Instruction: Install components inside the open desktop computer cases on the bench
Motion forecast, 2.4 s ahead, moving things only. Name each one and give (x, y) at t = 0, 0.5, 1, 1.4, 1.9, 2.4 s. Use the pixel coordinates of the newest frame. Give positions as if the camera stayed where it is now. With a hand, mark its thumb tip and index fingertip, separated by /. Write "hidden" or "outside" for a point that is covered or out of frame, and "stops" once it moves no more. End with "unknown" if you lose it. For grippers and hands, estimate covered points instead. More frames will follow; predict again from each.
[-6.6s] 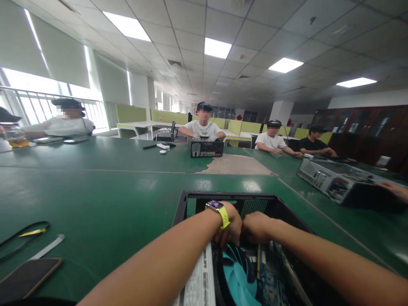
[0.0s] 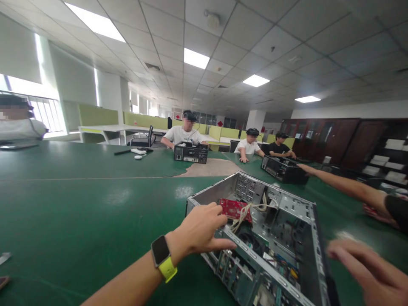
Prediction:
silver computer case with red card: (261, 238) (221, 238) (226, 235) stops
left hand: (236, 249)/(220, 230) (243, 289)/(234, 299) (230, 257)/(228, 251) (211, 263)/(225, 247) (227, 228)/(230, 223) (224, 250)/(224, 242)
right hand: (320, 254)/(309, 259) (277, 243)/(273, 253) (249, 255)/(243, 252) (252, 256)/(245, 251) (255, 258)/(248, 255) (251, 253)/(247, 249)

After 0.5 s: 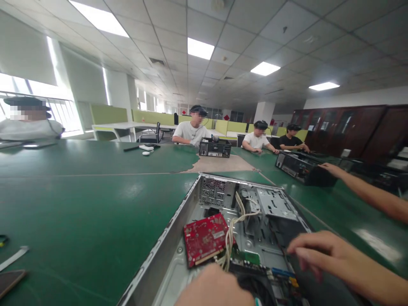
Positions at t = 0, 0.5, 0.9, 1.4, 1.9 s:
left hand: (256, 305)/outside (239, 261)/(236, 254) (219, 266)/(233, 248) (235, 229)/(239, 223) (232, 253)/(232, 243)
right hand: (296, 253)/(289, 262) (259, 258)/(252, 254) (263, 259)/(255, 252) (266, 261)/(258, 257) (262, 257)/(258, 252)

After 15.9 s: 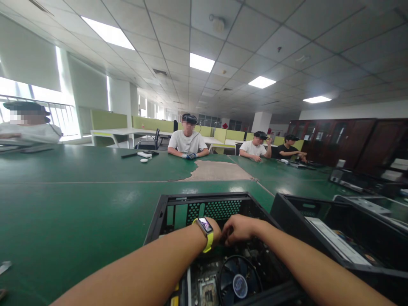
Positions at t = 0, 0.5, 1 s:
black computer case with yellow-labelled power supply: (223, 255) (220, 239) (218, 226)
left hand: (215, 252)/(217, 247) (210, 260)/(217, 251) (223, 219)/(218, 210)

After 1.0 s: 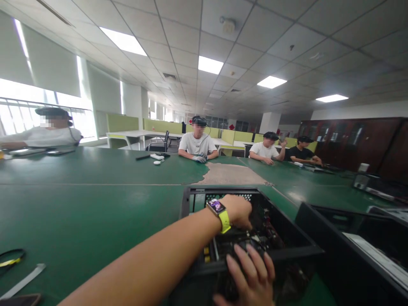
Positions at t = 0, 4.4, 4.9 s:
black computer case with turquoise fan: (360, 255) (360, 255) (251, 201)
left hand: (252, 231)/(245, 221) (238, 269)/(244, 262) (243, 257)/(242, 248)
right hand: (222, 286)/(228, 258) (263, 265)/(267, 263) unknown

